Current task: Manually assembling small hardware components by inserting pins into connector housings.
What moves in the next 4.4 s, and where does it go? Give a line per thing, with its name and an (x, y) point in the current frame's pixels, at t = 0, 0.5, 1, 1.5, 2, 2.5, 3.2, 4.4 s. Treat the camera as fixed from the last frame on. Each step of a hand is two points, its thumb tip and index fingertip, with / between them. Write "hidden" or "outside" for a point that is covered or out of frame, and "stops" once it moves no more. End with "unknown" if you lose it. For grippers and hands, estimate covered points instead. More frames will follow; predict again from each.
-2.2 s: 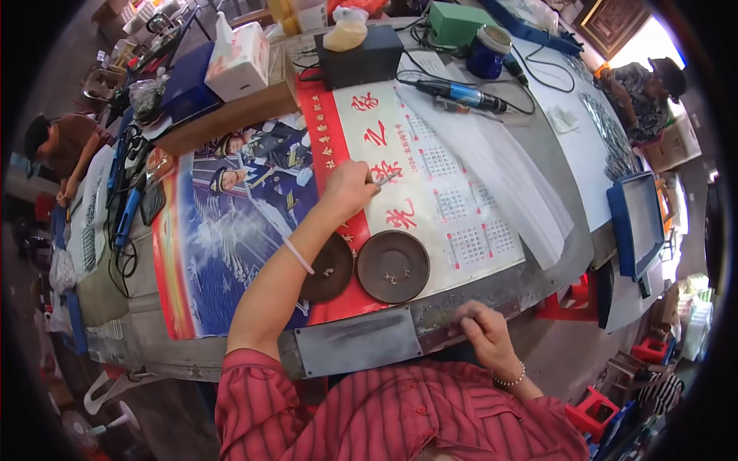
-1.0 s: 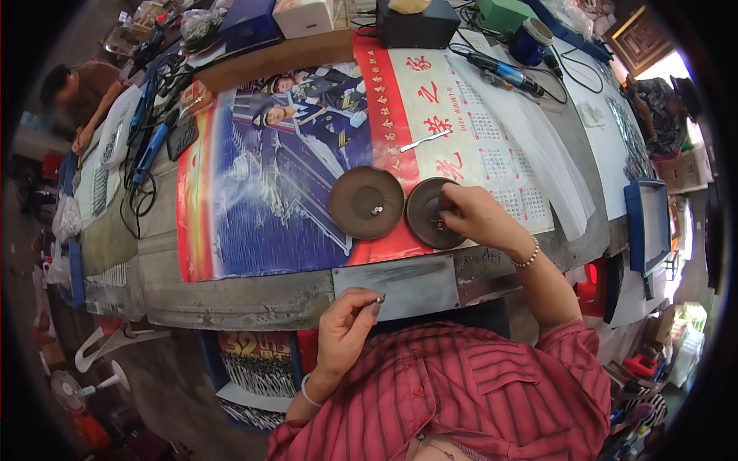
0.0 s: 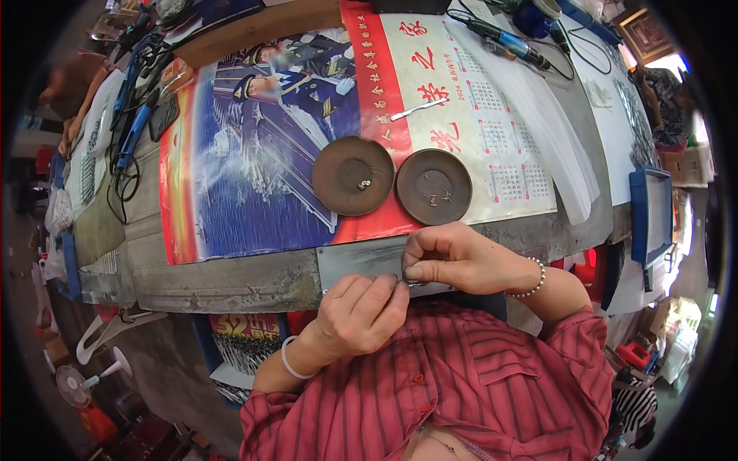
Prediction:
small dark metal connector housing: (407, 284) (381, 275) (356, 266) (345, 270) (357, 258) (368, 271) (368, 285) (336, 282)
small round silver insert: (366, 183) (366, 183) (366, 183) (360, 184) (354, 251) (367, 266) (369, 288) hidden
left hand: (395, 301)/(402, 286) (387, 303)/(394, 288) (346, 278)/(350, 263) (340, 281)/(338, 267) (355, 278)/(356, 251) (368, 293)/(365, 268) (374, 304)/(364, 289) (339, 301)/(330, 284)
right hand: (410, 273)/(412, 270) (410, 289)/(411, 276) (388, 194)/(393, 186) (377, 187)/(384, 180) (369, 270)/(364, 258) (374, 284)/(380, 274) (369, 295)/(378, 282) (379, 275)/(377, 269)

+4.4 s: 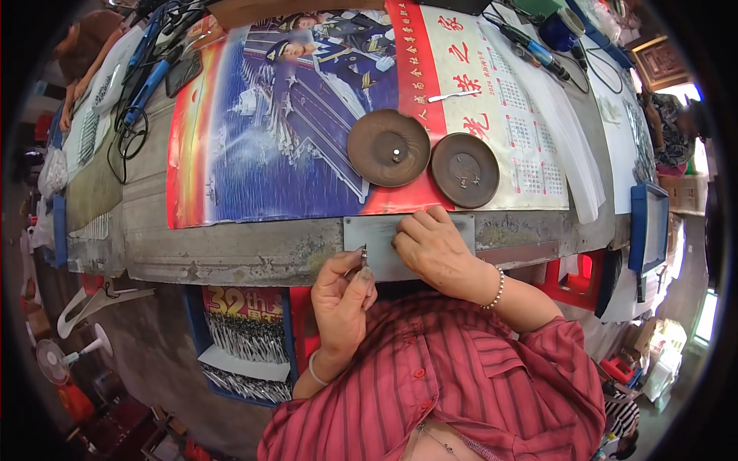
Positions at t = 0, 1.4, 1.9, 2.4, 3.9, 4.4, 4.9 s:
small dark metal connector housing: (364, 254) (395, 257) (400, 263) (403, 273) (436, 250) (449, 233) hidden
left hand: (365, 274)/(358, 255) (392, 278)/(388, 256) (400, 287)/(394, 262) (404, 294)/(398, 272) (416, 260)/(431, 249) (424, 243)/(443, 234) (422, 243)/(445, 233)
right hand: (404, 252)/(403, 245) (408, 258)/(414, 246) (404, 272)/(413, 263) (401, 281)/(413, 271) (513, 254)/(529, 233) (509, 265)/(521, 258) (485, 296)/(495, 286)

